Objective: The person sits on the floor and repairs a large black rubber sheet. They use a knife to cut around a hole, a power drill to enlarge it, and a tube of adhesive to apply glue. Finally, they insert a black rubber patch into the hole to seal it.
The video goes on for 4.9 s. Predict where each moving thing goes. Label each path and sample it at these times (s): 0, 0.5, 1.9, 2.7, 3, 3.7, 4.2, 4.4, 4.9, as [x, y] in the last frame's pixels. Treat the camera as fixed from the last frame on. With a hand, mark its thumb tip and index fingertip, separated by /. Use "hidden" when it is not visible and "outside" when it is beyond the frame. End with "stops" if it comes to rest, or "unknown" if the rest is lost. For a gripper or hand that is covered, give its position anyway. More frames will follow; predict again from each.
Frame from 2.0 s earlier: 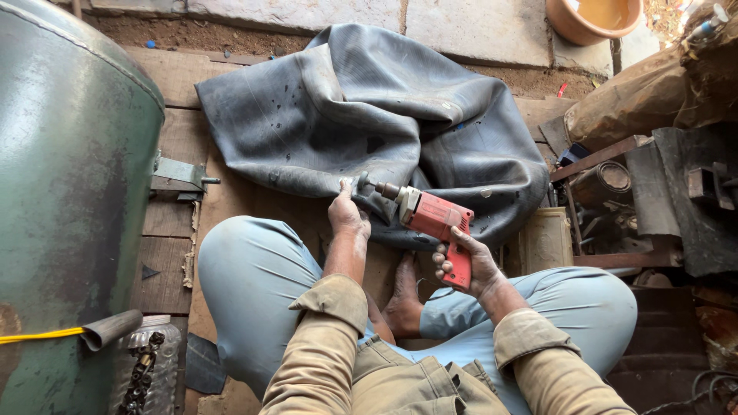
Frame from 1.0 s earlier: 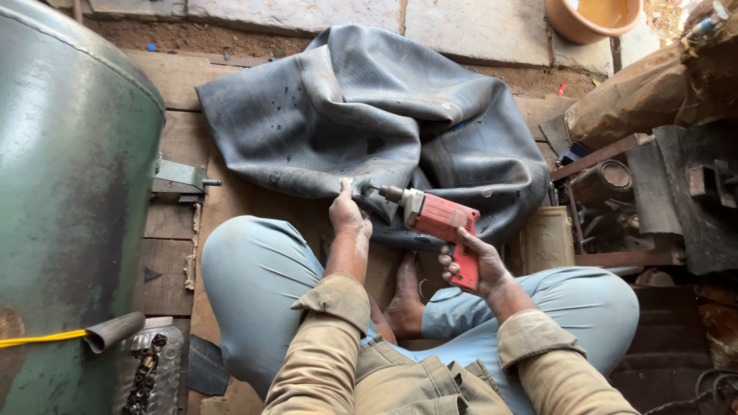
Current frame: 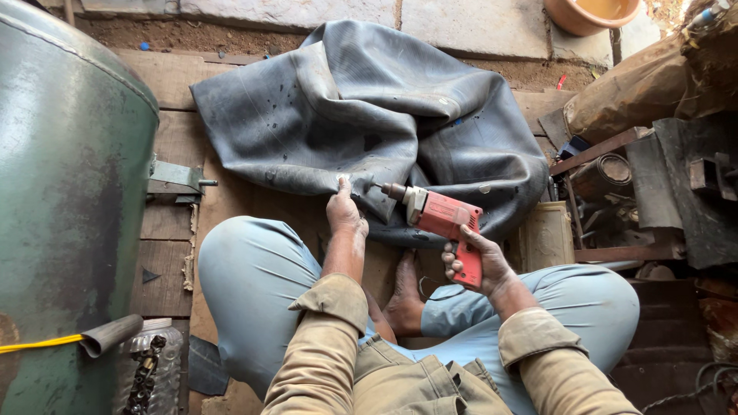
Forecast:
red power drill: [443, 216] [439, 219] hidden hidden [698, 225] stops
large black rubber sheet: [369, 128] [371, 130] [395, 130] [396, 132] [381, 130] [351, 115] [372, 118] [379, 122] [365, 131]
red adhesive tube: hidden hidden hidden hidden hidden hidden [485, 234] [485, 234] [512, 199]
left hand: [339, 176]/[353, 184] [341, 177]/[353, 184] [360, 179]/[374, 181] [346, 164]/[370, 163] [353, 173]/[372, 171] [345, 184]/[362, 186] [344, 180]/[362, 181] [346, 182]/[364, 183] [340, 193]/[359, 193]
right hand: [467, 225]/[449, 245] [466, 229]/[449, 248] [628, 232]/[610, 234] [521, 195]/[524, 208] [519, 203]/[520, 218] [465, 105]/[470, 101] [518, 204]/[513, 211] [490, 237]/[493, 240] [503, 202]/[521, 207]

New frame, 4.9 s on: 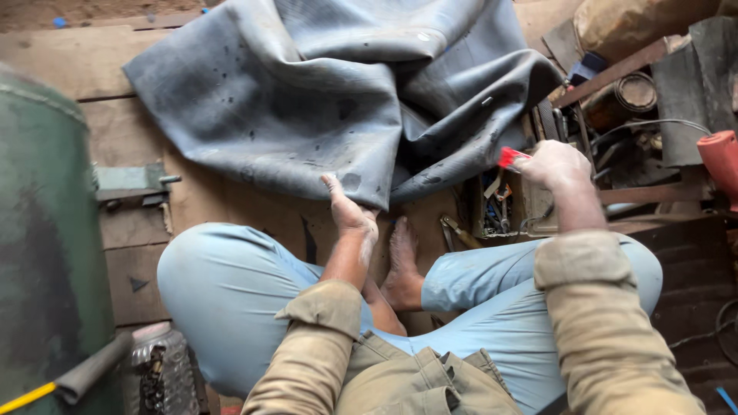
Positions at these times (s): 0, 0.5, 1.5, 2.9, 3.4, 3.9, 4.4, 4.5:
large black rubber sheet: [340, 98] [355, 97] [355, 97] [343, 99] [355, 94] [351, 95] stops
red adhesive tube: [515, 160] [367, 196] [368, 175] [400, 158] [406, 150] [395, 152] stops
left hand: [319, 177]/[344, 169] [339, 179]/[349, 190] [339, 170]/[345, 173] [336, 182]/[345, 197] [352, 181]/[356, 186] stops
right hand: [505, 165]/[526, 167] [387, 189]/[391, 186] [402, 171]/[400, 158] [401, 151]/[402, 154] [405, 146]/[407, 144] [387, 152]/[395, 147] stops

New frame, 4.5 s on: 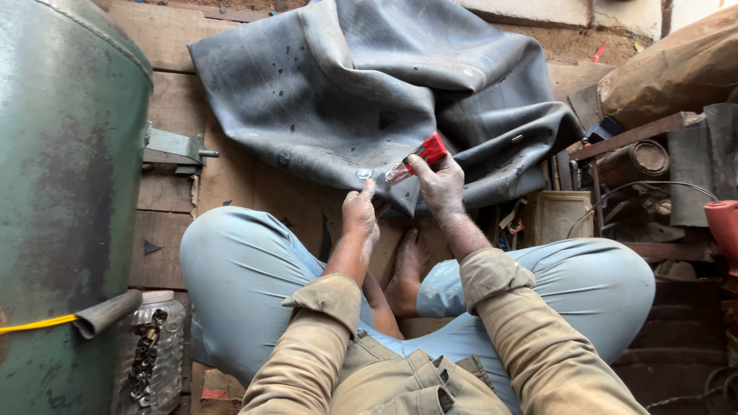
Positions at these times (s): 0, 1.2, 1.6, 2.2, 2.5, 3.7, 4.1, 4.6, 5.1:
red adhesive tube: [416, 159] [417, 158] [408, 158] [416, 156] [455, 148] [381, 196] [386, 193] [388, 194] [388, 200]
small black tube cap: hidden hidden hidden hidden hidden hidden [412, 190] [397, 194] hidden
left hand: [368, 179]/[372, 185] [367, 178]/[371, 185] [367, 179]/[372, 185] [366, 179]/[370, 187] [374, 185]/[376, 184] [388, 202]/[374, 188] stops
right hand: [412, 158]/[416, 154] [412, 155]/[416, 152] [405, 157]/[409, 155] [413, 153]/[417, 151] [472, 143]/[457, 151] [420, 188]/[409, 184] [423, 184]/[412, 179] [398, 192]/[396, 183] [390, 197]/[401, 196]

